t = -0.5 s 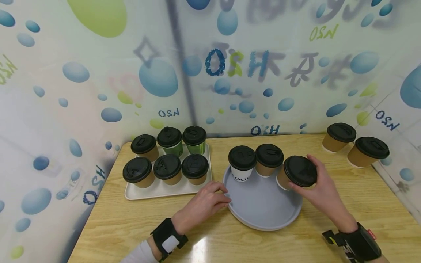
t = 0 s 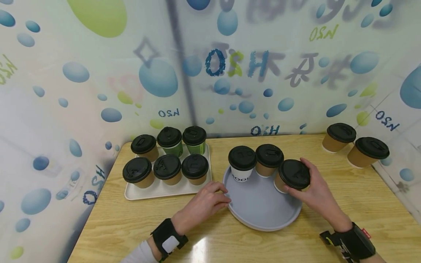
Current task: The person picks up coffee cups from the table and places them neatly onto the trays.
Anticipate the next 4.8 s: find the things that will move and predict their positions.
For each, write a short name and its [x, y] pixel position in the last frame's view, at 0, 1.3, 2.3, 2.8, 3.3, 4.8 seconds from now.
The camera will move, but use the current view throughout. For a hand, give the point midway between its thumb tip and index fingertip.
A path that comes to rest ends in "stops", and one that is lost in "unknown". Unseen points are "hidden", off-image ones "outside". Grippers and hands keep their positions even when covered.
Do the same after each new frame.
brown paper cup with black lid: [291, 177] [290, 180] [286, 169] stops
right hand: [291, 173] [298, 174] [381, 152] [395, 155] [377, 150] [375, 153]

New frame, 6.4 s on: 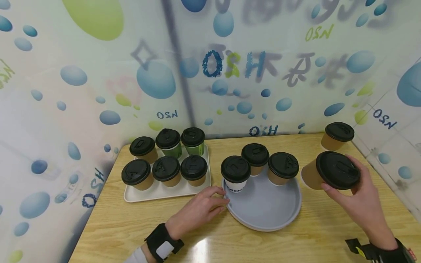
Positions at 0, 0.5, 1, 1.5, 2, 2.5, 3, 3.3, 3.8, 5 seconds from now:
brown paper cup with black lid: [282, 168] [282, 168] [282, 168] [282, 168] [282, 168] [276, 163] [268, 160] [266, 159] [252, 158] [243, 160]
brown paper cup with black lid: [331, 172] [312, 183] [294, 195] [290, 199] [289, 198] [291, 191] [290, 182] [290, 181] [282, 167] [273, 161]
right hand: [332, 171] [313, 182] [293, 194] [287, 198] [289, 198] [316, 173] [323, 165] [327, 160] [339, 146] [337, 129]

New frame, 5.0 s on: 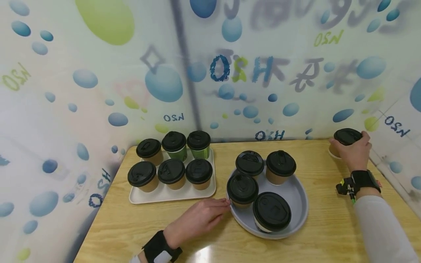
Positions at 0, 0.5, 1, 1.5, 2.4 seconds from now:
brown paper cup with black lid: [345, 142] [349, 143] [343, 149] [335, 158] hidden
right hand: [346, 135] [352, 136] [346, 143] [339, 151] unknown

